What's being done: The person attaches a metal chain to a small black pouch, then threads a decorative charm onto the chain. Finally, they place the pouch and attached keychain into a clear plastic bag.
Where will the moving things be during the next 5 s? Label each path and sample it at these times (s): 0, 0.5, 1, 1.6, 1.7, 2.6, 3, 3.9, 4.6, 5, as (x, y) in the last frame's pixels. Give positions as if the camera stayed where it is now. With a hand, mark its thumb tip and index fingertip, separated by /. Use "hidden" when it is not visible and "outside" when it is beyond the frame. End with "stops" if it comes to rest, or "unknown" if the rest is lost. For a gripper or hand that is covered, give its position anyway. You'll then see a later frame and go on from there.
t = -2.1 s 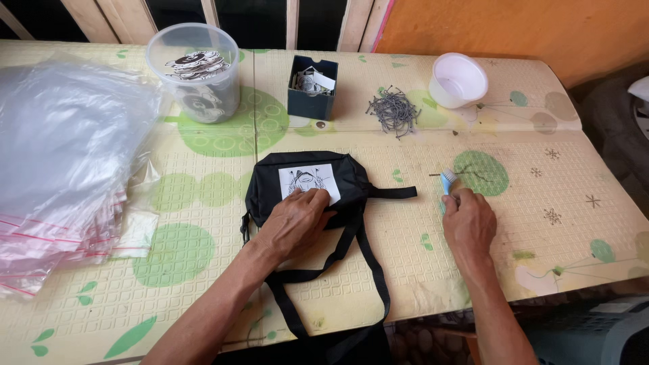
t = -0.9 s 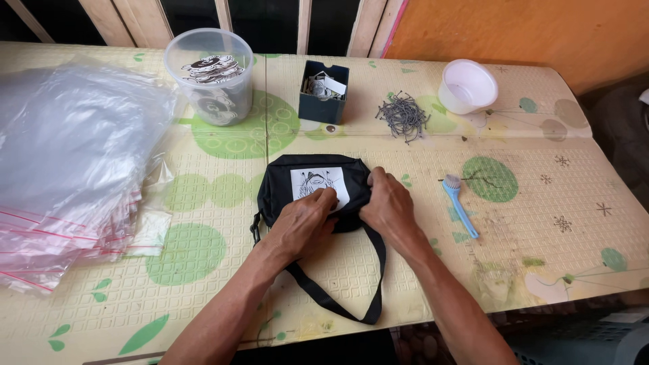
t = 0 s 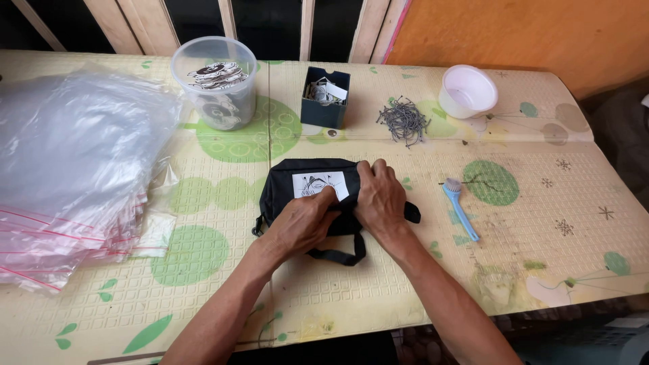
left hand: (334, 215)/(331, 207) (357, 242)/(354, 237) (373, 249)/(356, 229) (394, 245)/(355, 223) (389, 242)/(357, 223) (280, 197)/(278, 196) (280, 197)/(275, 193) (270, 196)/(278, 195) (266, 207)/(279, 204) (269, 216)/(277, 214)
right hand: (367, 189)/(363, 173) (364, 190)/(363, 175) (370, 205)/(363, 177) (370, 204)/(360, 176) (369, 203)/(360, 175) (327, 211)/(339, 200) (314, 219)/(313, 213) (276, 225)/(280, 220) (280, 220)/(274, 217) (303, 226)/(297, 226)

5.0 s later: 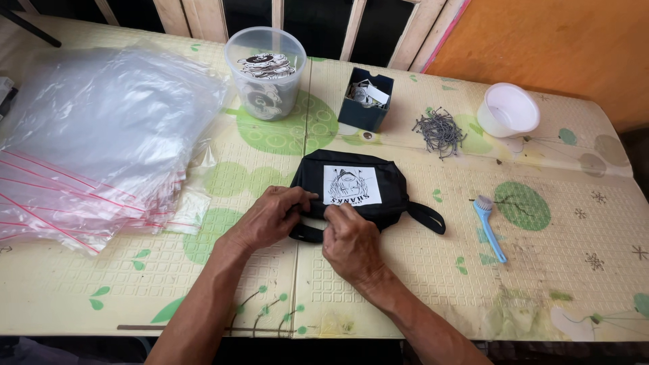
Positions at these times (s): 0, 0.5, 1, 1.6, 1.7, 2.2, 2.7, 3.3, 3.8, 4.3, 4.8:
left hand: (301, 210)/(310, 209) (313, 216)/(323, 197) (351, 207)/(346, 205) (352, 199)/(346, 198) (351, 198)/(346, 195) (352, 199)/(347, 199) (349, 204)/(345, 201) (348, 213)/(356, 213) (353, 213)/(358, 212) (353, 222)/(342, 220) (347, 227)/(335, 223)
right hand: (333, 224)/(328, 223) (386, 226)/(407, 210) (392, 208)/(383, 186) (392, 206)/(385, 187) (391, 209)/(389, 184) (369, 211)/(379, 192) (394, 216)/(395, 189) (397, 213)/(396, 190) stops

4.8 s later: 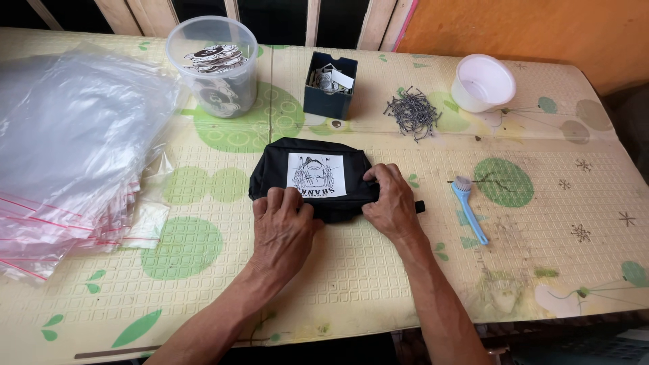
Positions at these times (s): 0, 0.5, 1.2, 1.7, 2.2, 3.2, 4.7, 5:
left hand: (317, 224)/(303, 222) (315, 216)/(304, 223) (309, 232)/(316, 225) (327, 229)/(333, 225) (334, 229)/(355, 219) (294, 196)/(300, 194) (306, 226)/(312, 232) (301, 232)/(307, 235)
right hand: (372, 204)/(366, 181) (371, 204)/(367, 181) (371, 204)/(367, 180) (360, 216)/(360, 179) (355, 214)/(358, 180) (368, 189)/(363, 174) (373, 218)/(371, 198) (358, 236)/(359, 227)

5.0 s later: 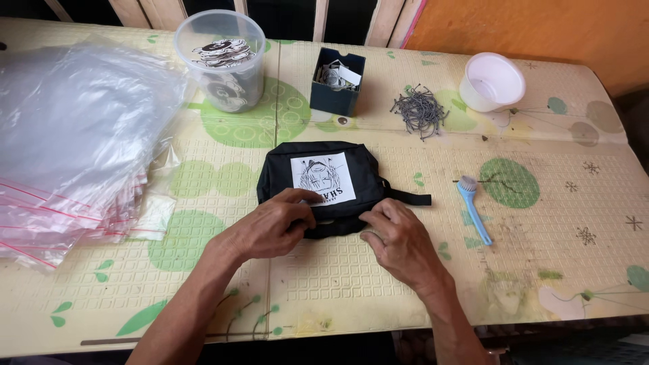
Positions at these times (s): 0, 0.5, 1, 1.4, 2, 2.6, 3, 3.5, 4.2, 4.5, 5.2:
left hand: (305, 227)/(311, 230) (301, 243)/(306, 236) (302, 231)/(303, 234) (303, 228)/(305, 231) (313, 237)/(308, 233) (320, 251)/(306, 236) (327, 220)/(309, 237) (345, 206)/(349, 197) (344, 199)/(347, 203) (348, 199)/(352, 202) (350, 213)/(346, 212)
right hand: (361, 233)/(362, 223) (354, 226)/(354, 229) (333, 239)/(342, 231) (336, 230)/(340, 229) (358, 231)/(346, 229) (361, 240)/(358, 243) (372, 224)/(377, 237) (372, 224)/(381, 207) (375, 232)/(375, 205) (373, 233)/(359, 205) (382, 208)/(383, 201)

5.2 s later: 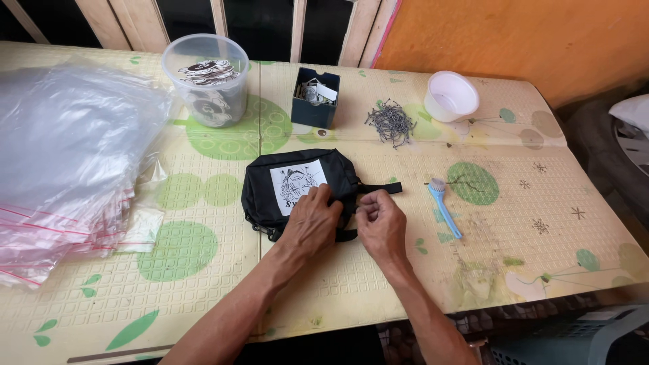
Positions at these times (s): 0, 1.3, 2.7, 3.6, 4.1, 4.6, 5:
left hand: (333, 217)/(330, 216) (332, 211)/(331, 215) (316, 207)/(320, 207) (297, 227)/(301, 226) (303, 223)/(307, 221) (300, 221)/(307, 213) (299, 223)/(307, 221)
right hand: (363, 210)/(363, 203) (344, 204)/(341, 201) (348, 225)/(346, 220) (349, 219)/(349, 221) (327, 219)/(335, 233) (317, 228)/(330, 224) (316, 222)/(326, 219)

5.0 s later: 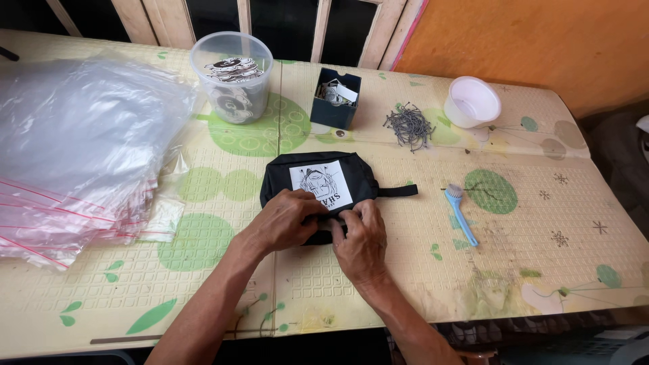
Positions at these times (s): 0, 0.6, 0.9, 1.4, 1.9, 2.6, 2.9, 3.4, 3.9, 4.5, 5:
black pouch with white label: (319, 191) (308, 191) (300, 194) (301, 192) (300, 190) (298, 194) (303, 202) stops
left hand: (316, 222)/(323, 221) (303, 225)/(307, 226) (318, 223)/(318, 215) (335, 216)/(337, 213) (334, 213)/(336, 212) (334, 214)/(332, 213) (334, 213)/(332, 214) (336, 215)/(336, 216) (338, 221)/(337, 221) stops
right hand: (332, 221)/(342, 219) (353, 220)/(359, 224) (360, 218)/(368, 215) (358, 210)/(364, 208) (350, 201)/(355, 169) (344, 191)/(350, 190) (349, 214)/(353, 188) (355, 226)/(356, 224) (358, 219)/(359, 218) (360, 219)/(358, 218) (371, 222)/(368, 222)

